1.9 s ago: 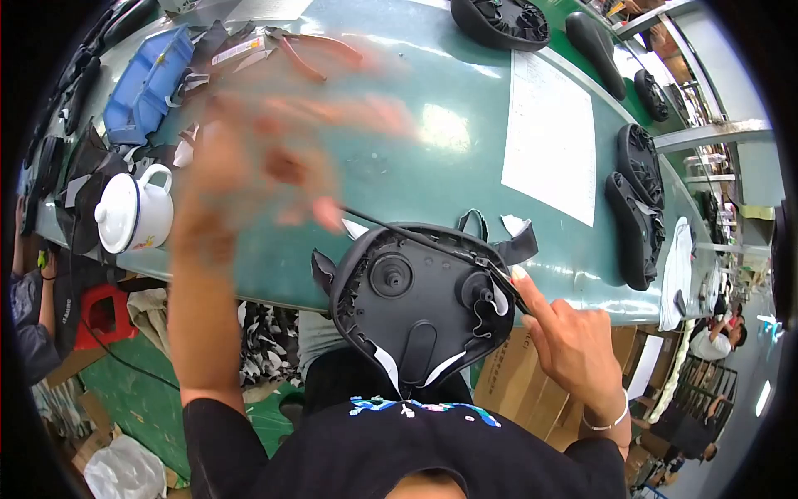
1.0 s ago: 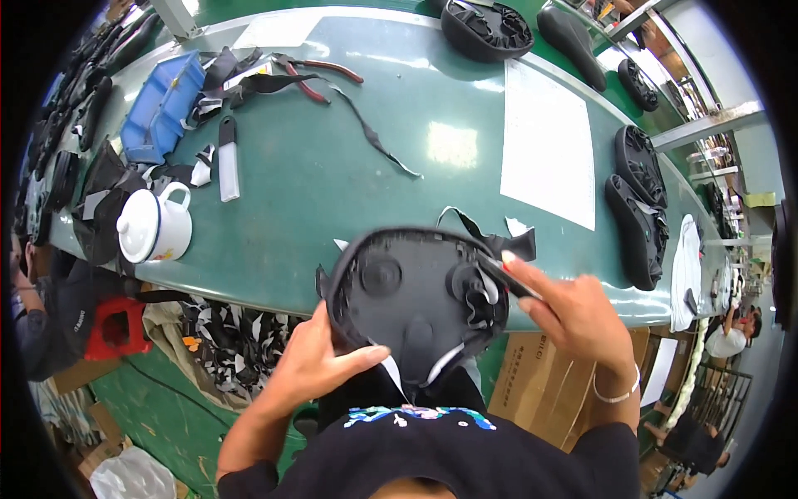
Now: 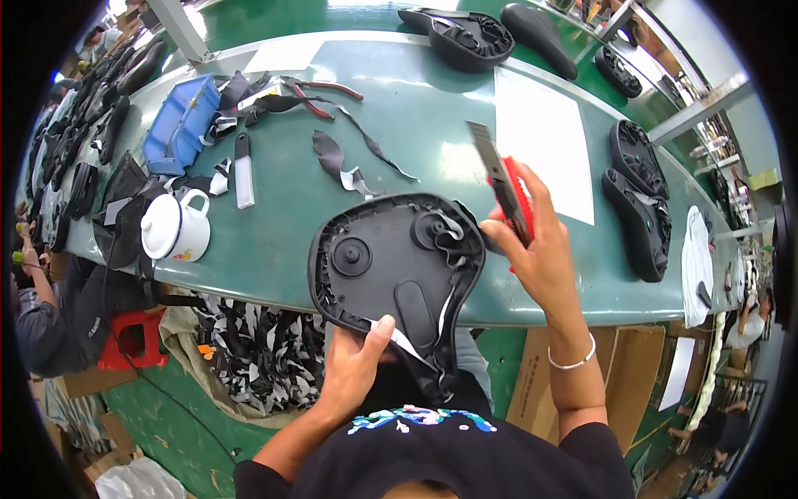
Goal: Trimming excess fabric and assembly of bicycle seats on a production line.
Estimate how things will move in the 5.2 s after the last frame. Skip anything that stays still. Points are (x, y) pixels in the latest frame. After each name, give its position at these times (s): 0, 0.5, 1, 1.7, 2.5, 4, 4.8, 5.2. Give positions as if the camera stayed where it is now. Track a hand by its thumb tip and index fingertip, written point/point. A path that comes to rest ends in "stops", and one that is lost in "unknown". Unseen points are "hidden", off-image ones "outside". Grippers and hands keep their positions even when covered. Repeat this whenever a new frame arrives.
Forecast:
black bicycle seat with white-backed trim: (397, 274) (411, 283) (414, 288) (422, 278) (317, 51) outside stops
red utility knife: (509, 200) (492, 175) (514, 239) (504, 243) (573, 110) (577, 66) (292, 112) (331, 114)
red-handled pliers: (319, 96) (319, 96) (319, 96) (319, 96) (319, 96) (319, 96) (319, 96) (389, 87)
black bicycle seat with ribbed base: (617, 71) (617, 71) (617, 71) (617, 71) (617, 71) (555, 35) (580, 91) (580, 91)
left hand: (385, 318)/(376, 302) (445, 219)/(440, 206) (459, 213)/(440, 216) (443, 192)/(438, 201) (297, 85)/(316, 97) (416, 146)/(409, 146) (261, 99)/(289, 89) (317, 87)/(345, 95)
right hand: (495, 216)/(520, 159) (476, 196)/(475, 165) (526, 268)/(522, 213) (513, 279)/(516, 224) (554, 119)/(563, 115) (572, 50)/(575, 55) (340, 79)/(348, 75) (378, 89)/(390, 101)

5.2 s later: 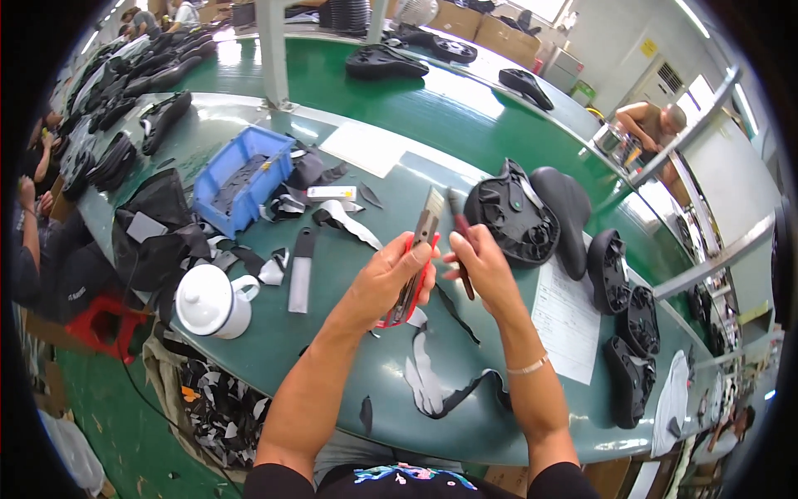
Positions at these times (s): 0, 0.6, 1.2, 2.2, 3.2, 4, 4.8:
red utility knife: (415, 268) (440, 297) (437, 301) (429, 279) (510, 368) (499, 407) (486, 420)
red-handled pliers: (463, 243) (498, 299) (496, 301) (454, 272) (455, 260) stops
black bicycle seat with green sticker on its ridge: (512, 218) (512, 218) (512, 218) (512, 218) (437, 372) (439, 389) (421, 392)
left hand: (413, 238)/(430, 249) (460, 283)/(456, 296) (461, 276)/(459, 295) (417, 245)/(455, 248) (415, 323)/(411, 307) (448, 351)/(429, 317) (517, 443)/(513, 394)
right hand: (451, 238)/(456, 251) (489, 319)/(500, 312) (488, 319)/(489, 329) (456, 282)/(459, 264) (506, 377)/(512, 340) (506, 427)/(504, 395) (511, 416)/(470, 417)

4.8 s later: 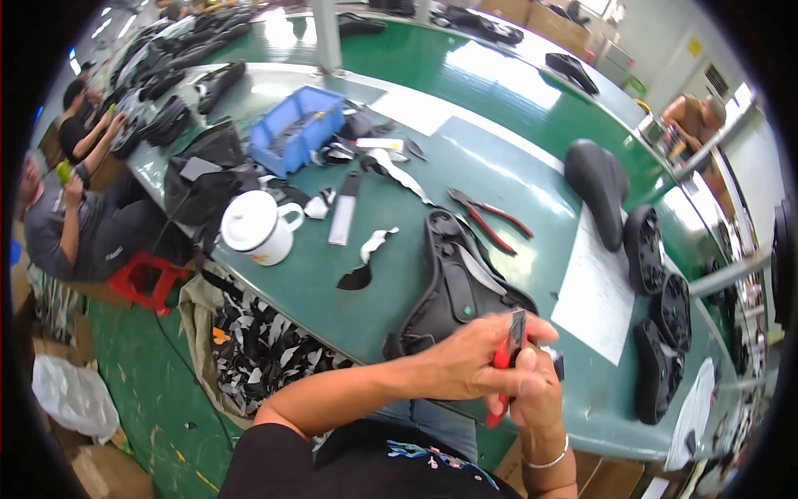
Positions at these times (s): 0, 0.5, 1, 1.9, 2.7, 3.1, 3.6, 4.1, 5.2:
red utility knife: (506, 362) (458, 343) (415, 283) (399, 238) stops
long steel knife blade: hidden hidden hidden hidden (282, 187) (307, 144) (352, 241) (452, 270) (532, 267)
left hand: (535, 383)/(536, 335) (464, 304)/(481, 324) (363, 214)/(405, 247) (261, 221)/(259, 208) (256, 222)/(250, 203) (228, 211)/(224, 201) (370, 251)/(391, 253) (480, 294)/(486, 285) (405, 223)/(389, 216)
right hand: (532, 352)/(491, 359) (468, 357)/(446, 344) (446, 320)/(433, 320) (311, 176)/(314, 178) (299, 174)/(308, 181) (337, 128)/(350, 138) (414, 304)/(421, 274) (468, 332)/(469, 322) (544, 309)/(520, 325)

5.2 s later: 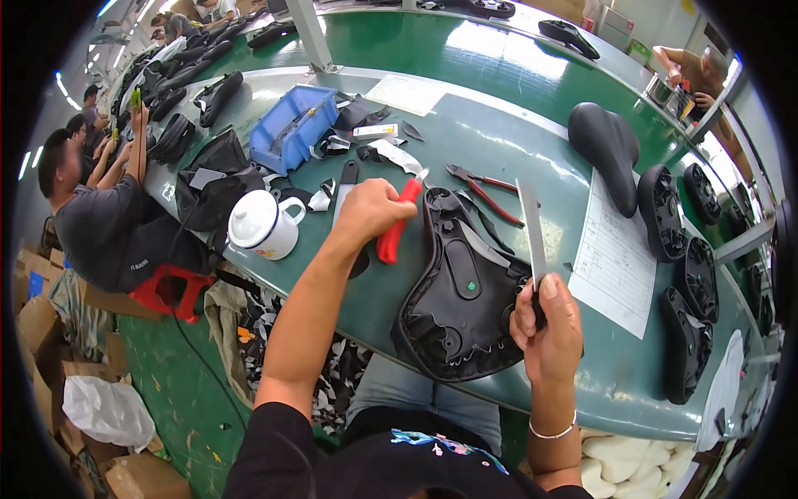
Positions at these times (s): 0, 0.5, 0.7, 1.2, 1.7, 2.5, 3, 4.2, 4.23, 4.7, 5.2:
red utility knife: (399, 218) (363, 220) (367, 228) (376, 247) (442, 302) (568, 337) (552, 350) (554, 292) (548, 292) (555, 305) (558, 367)
black bicycle seat with green sticker on its ridge: (464, 297) (464, 297) (464, 297) (464, 297) (464, 297) (473, 308) (472, 310) (483, 268) (479, 269) (487, 334) (476, 345)
long steel knife blade: (534, 235) (442, 296) (440, 302) (445, 319) (437, 295) hidden hidden hidden hidden hidden hidden
black and white fabric strip: hidden hidden hidden hidden hidden hidden (518, 308) (524, 226) (523, 211) (446, 275) (378, 247)
left hand: (407, 204)/(391, 199) (350, 188)/(369, 177) (333, 189)/(377, 188) (320, 207)/(379, 202) (394, 276)/(447, 274) (523, 294)/(503, 287) (511, 311)/(479, 313) (516, 220)/(507, 212) (513, 214)/(505, 207) (431, 226)/(466, 273) (432, 260)/(442, 250)
right hand: (550, 279)/(525, 298) (480, 323)/(472, 347) (479, 332)/(469, 356) (483, 354)/(472, 374) (456, 363)/(482, 279) (562, 362)/(584, 320) (556, 379)/(565, 340) (550, 330)/(562, 292) (547, 328)/(561, 289) (586, 321)/(568, 294) (572, 410)/(568, 366)

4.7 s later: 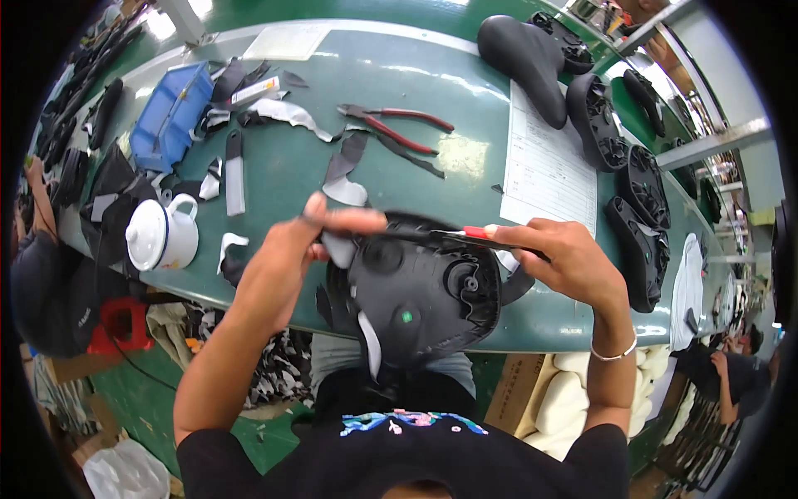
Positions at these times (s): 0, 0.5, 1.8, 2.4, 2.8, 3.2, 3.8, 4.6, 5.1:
red utility knife: (486, 237) (504, 301) (576, 195) (586, 39) (589, 9) (513, 224) (464, 266) (498, 280) (472, 281)
black bicycle seat with green sticker on its ridge: (411, 293) (401, 313) (375, 195) outside outside outside hidden hidden hidden
black bicycle seat with central green sticker: (564, 41) (564, 41) (564, 41) (534, 9) outside (387, 220) (364, 245) (373, 292) (368, 293)
black and white fabric strip: (342, 243) (255, 236) (350, 152) (350, 152) (350, 152) hidden hidden hidden hidden
left hand: (313, 188)/(371, 228) (324, 227)/(335, 209) (321, 142)/(334, 152) (456, 167)/(452, 165) (438, 150)/(436, 153) (349, 153)/(356, 150) (337, 174)/(341, 167) (415, 254)/(382, 258) (386, 208)/(375, 216)
right hand: (527, 249)/(499, 223) (532, 346)/(516, 302) (553, 209)/(564, 195) (550, 40)/(556, 46) (571, 10)/(580, 12) (493, 245)/(499, 211) (476, 302)/(468, 259) (496, 294)/(496, 247) (482, 308)/(480, 262)

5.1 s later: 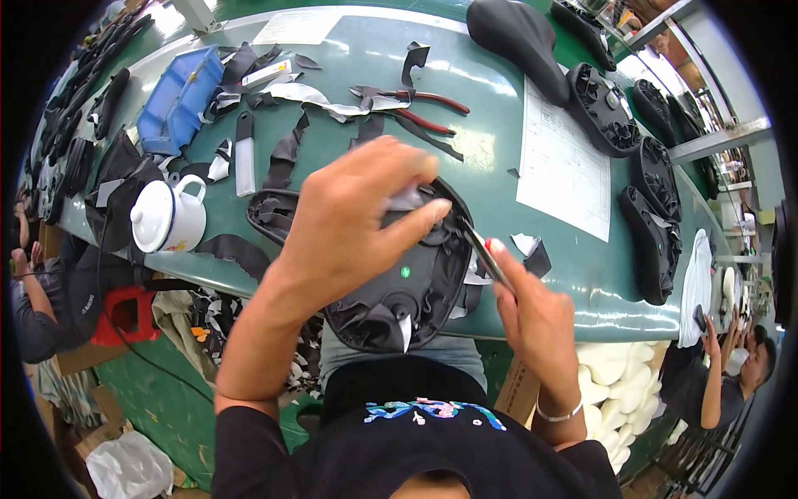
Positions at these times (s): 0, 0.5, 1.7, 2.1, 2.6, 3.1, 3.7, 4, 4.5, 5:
red utility knife: (491, 264) (492, 215) (494, 262) (490, 325) (533, 195) (592, 135) (492, 129) (535, 170) (568, 19) outside
black bicycle seat with central green sticker: (393, 264) (403, 250) (395, 234) (423, 268) (396, 244) (392, 137) (427, 147) (427, 147) (358, 28) outside
black bicycle seat with untrimmed cover: (583, 30) (583, 30) (583, 30) (583, 30) (583, 30) (583, 30) (583, 30) (583, 30) (583, 30) outside
short black and white fabric strip: hidden hidden hidden hidden hidden (521, 147) (446, 130) (228, 95) hidden hidden
left hand: (409, 181)/(398, 189) (356, 145)/(389, 158) (378, 265)/(328, 212) (454, 336)/(389, 275) (399, 302)/(365, 248) (428, 205)/(428, 196) (442, 89)/(434, 127) (288, 75)/(307, 82) (321, 46)/(337, 55) (451, 123)/(447, 121)
right hand: (501, 293)/(500, 244) (519, 247)/(495, 210) (494, 280)/(496, 235) (484, 346)/(500, 302) (523, 221)/(541, 179) (577, 138)/(584, 118) (506, 160)/(508, 107) (520, 180)/(523, 139) (550, 27)/(565, 19) outside

